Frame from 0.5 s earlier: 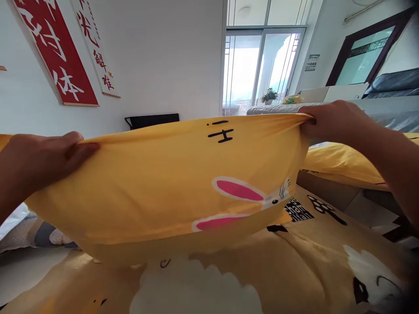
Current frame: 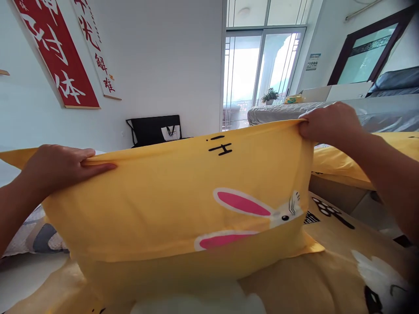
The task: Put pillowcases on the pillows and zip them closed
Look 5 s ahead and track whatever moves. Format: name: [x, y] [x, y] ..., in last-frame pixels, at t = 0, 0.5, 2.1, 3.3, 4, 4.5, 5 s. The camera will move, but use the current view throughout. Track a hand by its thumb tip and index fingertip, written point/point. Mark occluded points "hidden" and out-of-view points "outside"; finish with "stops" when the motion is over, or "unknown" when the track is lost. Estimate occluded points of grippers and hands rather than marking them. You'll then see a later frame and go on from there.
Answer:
yellow pillow with rabbit and carrot print: [187, 214] [197, 213] [195, 215] [205, 220] [205, 232] stops
left hand: [113, 166]/[84, 169] [110, 168]/[104, 174] [129, 183]/[127, 185] [133, 205]/[143, 200] [197, 207]/[197, 193] [139, 239]/[134, 224] [122, 280]/[127, 259]
right hand: [302, 124]/[304, 126] [273, 137]/[275, 137] [255, 176]/[254, 178] [258, 178]/[255, 181] [208, 204]/[207, 191] [260, 219]/[262, 204] [290, 244]/[284, 235]

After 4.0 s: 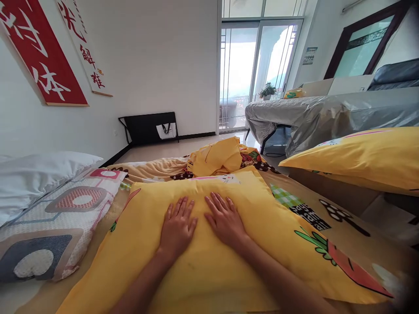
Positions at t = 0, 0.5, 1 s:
left hand: [195, 218]/[194, 201] [128, 258]/[122, 238] [107, 308]/[115, 280]
right hand: [206, 213]/[205, 197] [266, 229]/[267, 211] [300, 257]/[292, 245]

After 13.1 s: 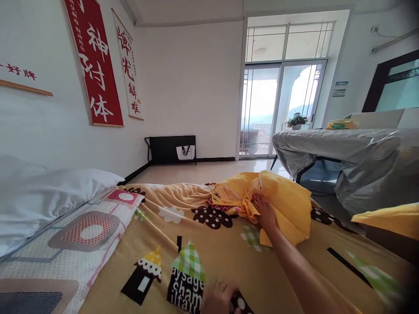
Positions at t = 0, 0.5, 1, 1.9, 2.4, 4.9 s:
crumpled yellow cloth: [270, 203] [269, 208] [269, 208] [280, 245] [270, 238] [274, 237]
red plaid pillowcase: [226, 209] [218, 201] [216, 197] [199, 229] [189, 249] [205, 296]
right hand: [250, 210]/[246, 199] [215, 212]/[215, 205] [216, 196]/[217, 192] [220, 218]/[205, 213] [248, 270]/[232, 250] outside/[296, 248]

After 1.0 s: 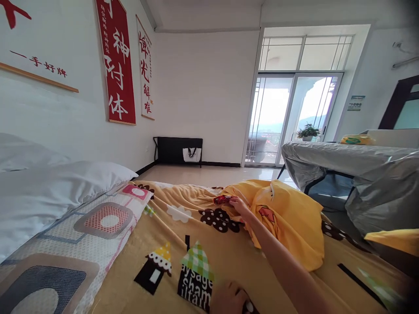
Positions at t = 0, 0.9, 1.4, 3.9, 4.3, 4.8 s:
crumpled yellow cloth: [282, 216] [297, 250] [280, 246] [282, 246] [283, 243] [269, 220]
red plaid pillowcase: [224, 201] [219, 233] [203, 262] [233, 308] [210, 303] [207, 270]
right hand: [225, 199]/[226, 196] [241, 218]/[226, 212] [259, 274]/[243, 252] outside/[306, 259] [348, 296]/[309, 251] [330, 206]/[331, 199]

